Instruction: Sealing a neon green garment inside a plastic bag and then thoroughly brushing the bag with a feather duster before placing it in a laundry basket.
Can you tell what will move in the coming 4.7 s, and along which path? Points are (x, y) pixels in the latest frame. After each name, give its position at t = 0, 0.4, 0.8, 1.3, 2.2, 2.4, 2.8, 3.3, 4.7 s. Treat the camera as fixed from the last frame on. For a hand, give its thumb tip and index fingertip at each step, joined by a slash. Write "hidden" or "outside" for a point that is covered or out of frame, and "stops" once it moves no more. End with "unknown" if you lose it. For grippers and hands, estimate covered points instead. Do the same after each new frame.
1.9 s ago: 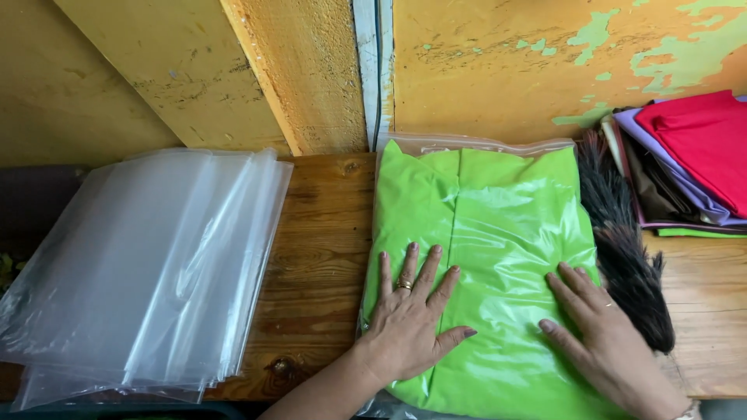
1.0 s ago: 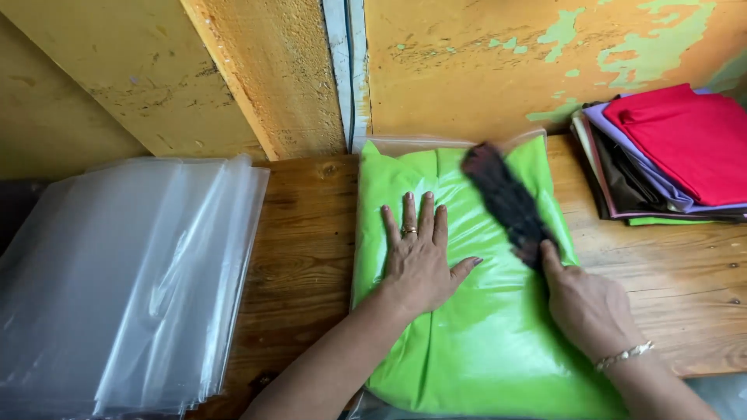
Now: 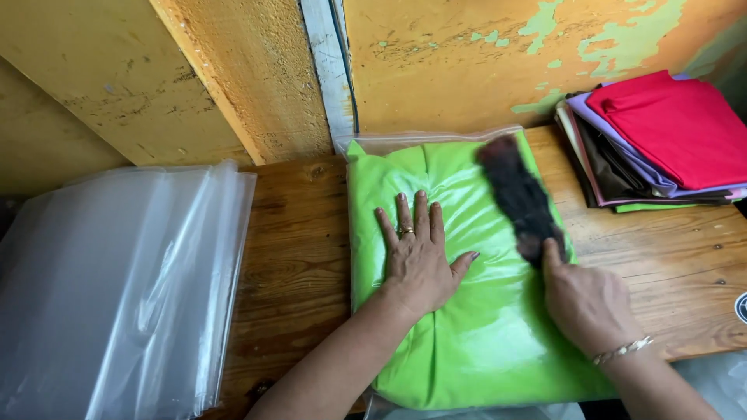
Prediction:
black feather duster: (533, 222) (493, 244) (466, 258) (524, 224) (487, 209) (424, 231) (423, 240) (513, 216) (467, 196)
left hand: (476, 252)/(435, 202) (466, 260)/(450, 209) (461, 247)/(419, 186) (460, 249)/(420, 185) (432, 243)/(393, 180) (422, 241)/(386, 181) (420, 238)/(385, 183) (517, 327)/(489, 287) (525, 371)/(531, 313)
right hand: (563, 278)/(548, 241) (545, 328)/(528, 273) (515, 338)/(486, 287) (561, 282)/(544, 244) (514, 252)/(502, 220) (468, 275)/(443, 239) (469, 294)/(441, 261) (564, 276)/(551, 242) (509, 211)/(492, 191)

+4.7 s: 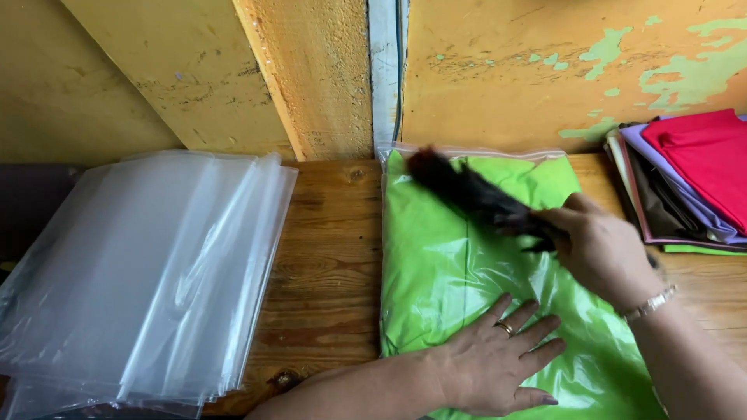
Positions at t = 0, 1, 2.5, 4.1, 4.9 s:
bagged neon green garment: (502, 286) (502, 286) (502, 286) (483, 316) (434, 341)
black feather duster: (508, 213) (533, 241) (633, 273) (621, 255) hidden
left hand: (553, 400)/(564, 341) (559, 402)/(568, 336) (505, 280)/(477, 237) (409, 332)/(350, 280) (397, 326)/(381, 293)
right hand: (550, 234)/(534, 211) (588, 267)/(565, 244) (676, 328)/(659, 290) (609, 345)/(629, 318) unknown

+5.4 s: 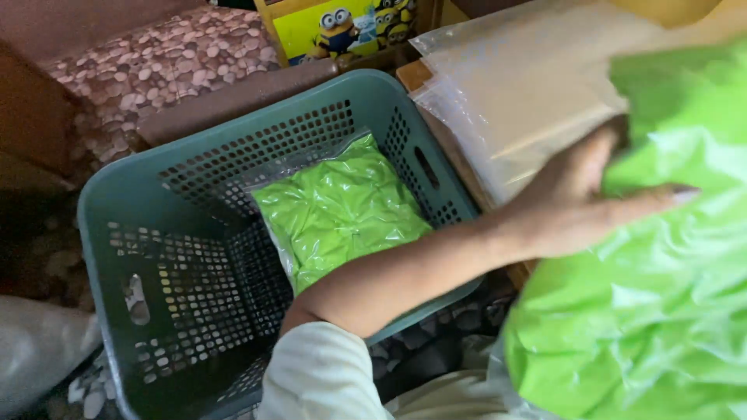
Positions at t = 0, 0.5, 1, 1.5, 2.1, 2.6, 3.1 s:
bagged neon green garment: (677, 257) (443, 123) (336, 179) (351, 212) (361, 218) stops
left hand: (686, 193)/(680, 128) (258, 66)/(265, 41) (234, 177)/(243, 162) (288, 196)/(230, 185) (407, 144)/(397, 118) (409, 138)/(398, 123) (401, 136)/(388, 123)

